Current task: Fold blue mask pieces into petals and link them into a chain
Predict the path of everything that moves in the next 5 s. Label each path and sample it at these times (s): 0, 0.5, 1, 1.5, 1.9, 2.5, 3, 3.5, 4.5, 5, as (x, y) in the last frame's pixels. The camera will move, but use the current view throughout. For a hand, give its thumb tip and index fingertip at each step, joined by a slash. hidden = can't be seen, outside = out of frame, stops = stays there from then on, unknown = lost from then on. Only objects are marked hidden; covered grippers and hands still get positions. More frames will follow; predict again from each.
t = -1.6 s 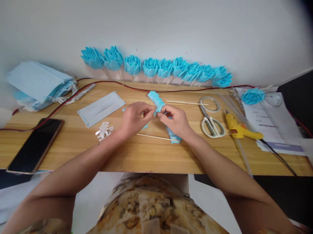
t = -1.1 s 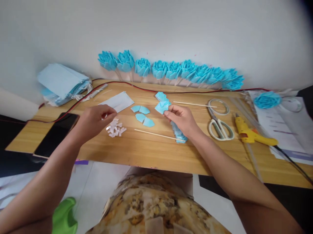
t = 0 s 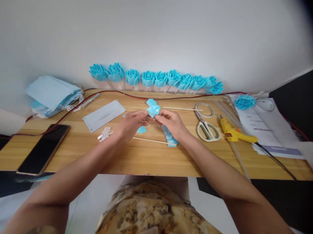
blue mask petal: (154, 111) (137, 96) (138, 97) (145, 97) (146, 98) (147, 99) (148, 99) (147, 99) (148, 99) (150, 100)
chain of blue petals: (166, 130) (166, 130) (164, 121) (161, 121) stops
left hand: (149, 111)/(151, 117) (134, 96)/(135, 100) (135, 97)/(136, 102) (143, 97)/(144, 102) (143, 98)/(145, 102) (144, 98)/(146, 103) (147, 98)/(147, 103) (147, 101)/(146, 99) (147, 101)/(146, 105) (148, 102)/(147, 106)
right hand: (155, 117)/(156, 120) (161, 101)/(158, 100) (152, 101)/(152, 102) (152, 101)/(152, 102) (151, 101)/(151, 97) (152, 100)/(152, 94) (152, 99)/(152, 94) (150, 100)/(148, 92) (150, 100)/(147, 92) (148, 103)/(145, 93)

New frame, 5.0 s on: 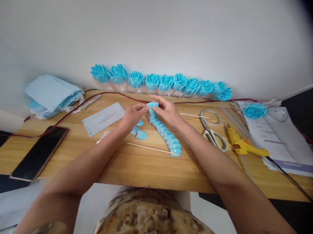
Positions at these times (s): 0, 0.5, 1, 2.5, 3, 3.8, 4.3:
right hand: (151, 108)/(149, 97) (157, 102)/(151, 95) (156, 105)/(151, 96) (154, 107)/(151, 96) (154, 106)/(151, 96) (156, 103)/(152, 94) (153, 106)/(150, 96)

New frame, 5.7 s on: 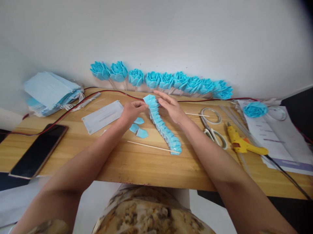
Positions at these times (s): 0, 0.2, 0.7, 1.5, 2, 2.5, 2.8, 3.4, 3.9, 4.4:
blue mask petal: (150, 100) (150, 100) (149, 99) (144, 106) stops
wooden skewer: (153, 147) (153, 147) (153, 147) (153, 147) (153, 147) (153, 147) (153, 147) (153, 147) (162, 149) (157, 153)
left hand: (150, 106)/(148, 109) (150, 106)/(148, 109) (149, 106)/(148, 108) (138, 100)/(140, 94) (134, 88)/(135, 95) (135, 88)/(138, 97) (137, 95)/(140, 98) (143, 106)/(145, 97) (162, 147)/(159, 146) (155, 150)/(151, 155)
right hand: (157, 99)/(153, 92) (155, 104)/(152, 93) (157, 104)/(152, 94) (162, 99)/(158, 95) (152, 105)/(151, 109) (178, 122)/(173, 117) (175, 126)/(169, 119) (178, 130)/(170, 123) (186, 114)/(184, 113) (193, 110)/(192, 112)

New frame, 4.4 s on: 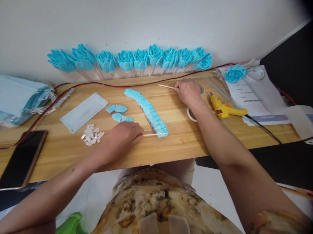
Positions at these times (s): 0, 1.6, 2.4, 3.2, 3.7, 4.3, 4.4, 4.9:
blue mask petal: (128, 92) (136, 89) stops
blue mask petal: (121, 109) (121, 109) (122, 108) (142, 99) (142, 98) (144, 104) (143, 103) (140, 99)
wooden skewer: (145, 135) (135, 141) stops
left hand: (141, 133)/(139, 138) (134, 77)/(137, 78) (120, 108)/(118, 112) (141, 97)/(137, 102) (147, 102)/(142, 105) (145, 103)/(139, 110) (145, 104)/(139, 110) (140, 100)/(133, 108)
right hand: (176, 87)/(176, 89) (156, 95)/(150, 91) (155, 96)/(150, 94) (150, 85)/(145, 97) (143, 96)/(147, 99) (142, 99)/(144, 102) stops

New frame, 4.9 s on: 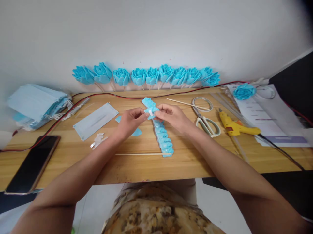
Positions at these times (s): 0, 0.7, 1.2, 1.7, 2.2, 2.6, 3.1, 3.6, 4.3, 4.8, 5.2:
blue mask petal: (151, 113) (150, 112) (151, 107) (150, 105) (151, 107) (151, 108) (152, 107) (153, 108) (151, 107) (148, 109) (149, 112)
left hand: (151, 114)/(144, 121) (148, 112)/(142, 119) (145, 108)/(143, 113) (150, 115)/(152, 118) (149, 115)/(151, 116) (150, 116)/(150, 117) (148, 117)/(150, 119) (148, 116)/(149, 119) (144, 105)/(145, 109) (149, 110)/(147, 116) (151, 116)/(148, 119)

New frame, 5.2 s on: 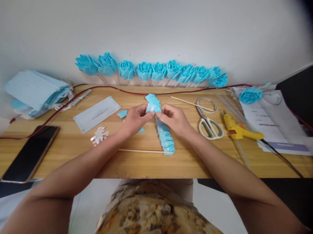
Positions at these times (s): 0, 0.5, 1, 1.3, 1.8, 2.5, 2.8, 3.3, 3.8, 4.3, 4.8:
left hand: (155, 113)/(152, 116) (158, 112)/(149, 118) (155, 112)/(150, 113) (153, 111)/(148, 114) (152, 107)/(149, 112) (152, 113)/(154, 113) (151, 113)/(154, 115) (151, 113)/(153, 116) (118, 116)/(117, 121) (119, 117)/(120, 112) (149, 105)/(147, 110)

